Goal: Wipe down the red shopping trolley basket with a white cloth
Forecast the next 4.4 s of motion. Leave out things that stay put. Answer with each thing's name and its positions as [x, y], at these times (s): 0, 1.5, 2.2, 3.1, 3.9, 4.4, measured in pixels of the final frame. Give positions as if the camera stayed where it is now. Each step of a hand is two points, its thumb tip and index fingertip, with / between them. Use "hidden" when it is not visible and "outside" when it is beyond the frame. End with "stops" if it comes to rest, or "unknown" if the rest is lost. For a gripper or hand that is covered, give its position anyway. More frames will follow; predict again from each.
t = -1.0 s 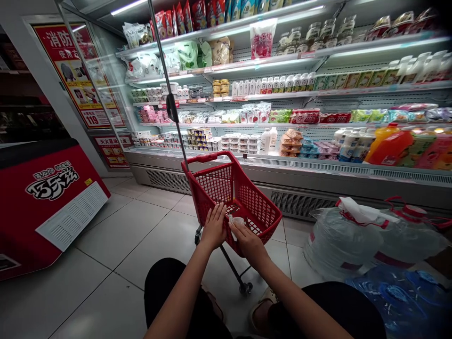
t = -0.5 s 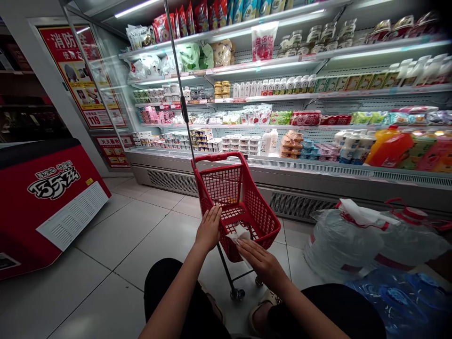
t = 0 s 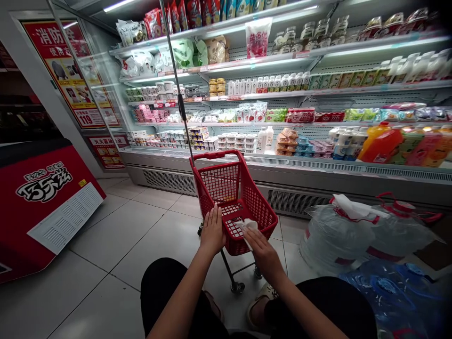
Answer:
white cloth: [248, 228] [257, 220] [258, 218] [253, 222] [262, 215] [246, 224]
left hand: [223, 232]/[222, 209] [232, 248]/[233, 221] stops
right hand: [258, 246]/[244, 232] [260, 238]/[251, 224] [262, 237]/[252, 223] [260, 237]/[248, 224] [269, 231]/[259, 219] [243, 248]/[233, 233]

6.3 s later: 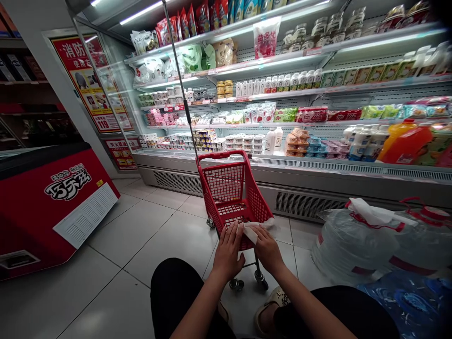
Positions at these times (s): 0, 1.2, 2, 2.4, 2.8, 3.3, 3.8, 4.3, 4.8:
white cloth: [255, 230] [268, 224] [266, 226] [249, 239] [255, 220] [243, 233] [249, 225] [254, 211] [248, 214]
left hand: [238, 255]/[243, 225] [242, 254]/[249, 227] [233, 250]/[245, 228] [227, 248]/[229, 223] [226, 249]/[234, 226] [232, 251]/[232, 225] [231, 251]/[236, 226] [232, 252]/[240, 230] [229, 247]/[226, 224]
right hand: [253, 239]/[243, 224] [279, 232]/[265, 218] [273, 231]/[262, 222] [263, 249]/[249, 235] [273, 228]/[254, 215] [253, 246]/[234, 234] [258, 237]/[241, 224] [264, 216]/[249, 206] [256, 223]/[245, 210]

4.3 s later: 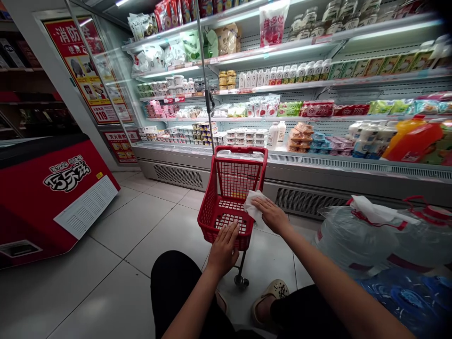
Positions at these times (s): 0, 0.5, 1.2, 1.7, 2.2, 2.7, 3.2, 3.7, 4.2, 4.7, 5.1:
red shopping trolley: [233, 200] [232, 198] [242, 194] [245, 195] [243, 199] [243, 200] [242, 200] [242, 197] stops
white cloth: [255, 206] [249, 209] [251, 207] [245, 212] [246, 214] [268, 200] [276, 191] [248, 211] [267, 194] [243, 215] [259, 200]
left hand: [231, 247]/[241, 225] [229, 242]/[226, 219] [232, 236]/[223, 213] [229, 235]/[228, 215] [237, 232]/[233, 209] [235, 235]/[234, 214] [235, 236]/[234, 214] [235, 237]/[234, 215] [234, 242]/[231, 220] stops
right hand: [265, 212]/[250, 202] [257, 218]/[245, 205] [264, 216]/[250, 203] [257, 221]/[242, 208] [248, 228]/[236, 212] [276, 211]/[262, 195] [282, 202]/[273, 187] [257, 225]/[243, 211] [270, 207]/[261, 193] [255, 231]/[237, 216] [267, 211]/[257, 196]

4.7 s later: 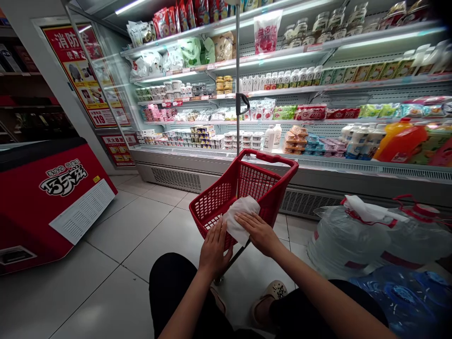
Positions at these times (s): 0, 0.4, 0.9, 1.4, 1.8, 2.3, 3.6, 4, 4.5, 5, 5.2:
red shopping trolley: [240, 199] [241, 198] [247, 197] [248, 199] [250, 198] [250, 200] [238, 198] [234, 200] [230, 197] stops
white cloth: [242, 216] [257, 201] [256, 217] [264, 207] [263, 222] [273, 222] [261, 225] [269, 219] [258, 228] [262, 228] [260, 231]
left hand: [229, 243]/[227, 222] [231, 242]/[228, 221] [244, 249]/[246, 225] [237, 231]/[236, 214] [247, 234]/[246, 216] [241, 235]/[240, 214] [243, 245]/[246, 222] [243, 246]/[248, 223] [241, 245]/[247, 223] [237, 241]/[245, 219] [237, 243]/[246, 221]
right hand: [253, 232]/[235, 218] [264, 212]/[254, 198] [264, 234]/[246, 218] [270, 220]/[259, 204] [264, 249]/[252, 229] [276, 245]/[270, 225] [255, 241]/[247, 225] [269, 228]/[266, 212] [254, 238]/[250, 221] [251, 242]/[246, 221] [257, 245]/[247, 224]

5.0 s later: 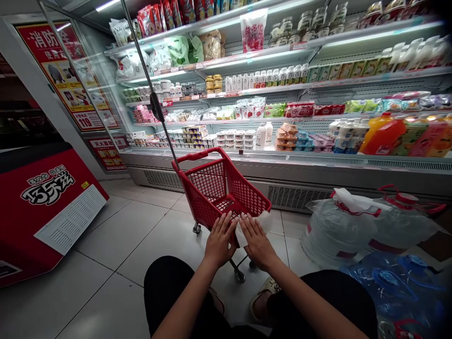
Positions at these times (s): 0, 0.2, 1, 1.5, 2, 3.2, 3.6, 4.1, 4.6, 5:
red shopping trolley: [223, 196] [224, 196] [226, 197] [226, 194] [226, 197] [232, 198] stops
white cloth: [255, 226] [254, 229] [256, 230] [269, 211] [270, 216] [256, 224] [264, 225] [275, 232] [295, 209] [265, 214]
left hand: [231, 241]/[239, 218] [231, 243]/[239, 219] [232, 236]/[239, 213] [233, 225]/[238, 202] [234, 227]/[241, 205] [235, 227]/[243, 206] [236, 225]/[243, 203] [236, 227]/[245, 204] [237, 227]/[245, 204] [227, 217]/[233, 199]
right hand: [246, 240]/[239, 219] [252, 243]/[240, 222] [263, 249]/[250, 227] [262, 225]/[258, 208] [258, 231]/[261, 212] [262, 229]/[252, 212] [266, 231]/[263, 212] [281, 236]/[273, 229] [293, 222]/[292, 208] [260, 221]/[258, 206]

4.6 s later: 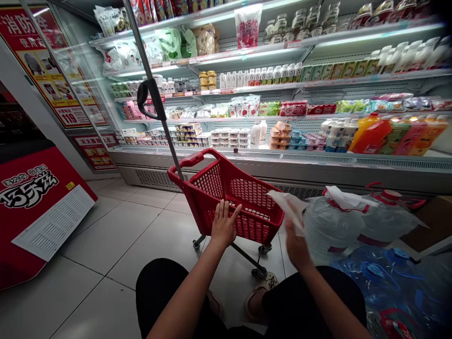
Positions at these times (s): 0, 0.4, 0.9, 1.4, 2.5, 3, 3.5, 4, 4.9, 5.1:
red shopping trolley: [227, 198] [225, 196] [227, 197] [229, 200] [230, 200] [237, 201] [237, 203] [240, 205] stops
white cloth: [290, 208] [261, 213] [254, 214] [255, 213] [245, 212] [246, 209] [238, 209] [261, 214] [252, 212] [242, 211]
left hand: [232, 228]/[241, 204] [222, 217]/[228, 199] [224, 221]/[231, 198] [235, 224]/[239, 201] [218, 218]/[223, 197] [225, 217]/[230, 197] [221, 215]/[224, 193] [218, 221]/[224, 197] [223, 221]/[225, 198] [219, 219]/[224, 197]
right hand: [288, 221]/[287, 207] [256, 221]/[254, 206] [249, 223]/[243, 207] [244, 221]/[244, 203] [244, 223]/[237, 205] [234, 217]/[231, 198] [226, 215]/[222, 197] [252, 220]/[248, 203] [241, 220]/[239, 201] [233, 222]/[228, 203]

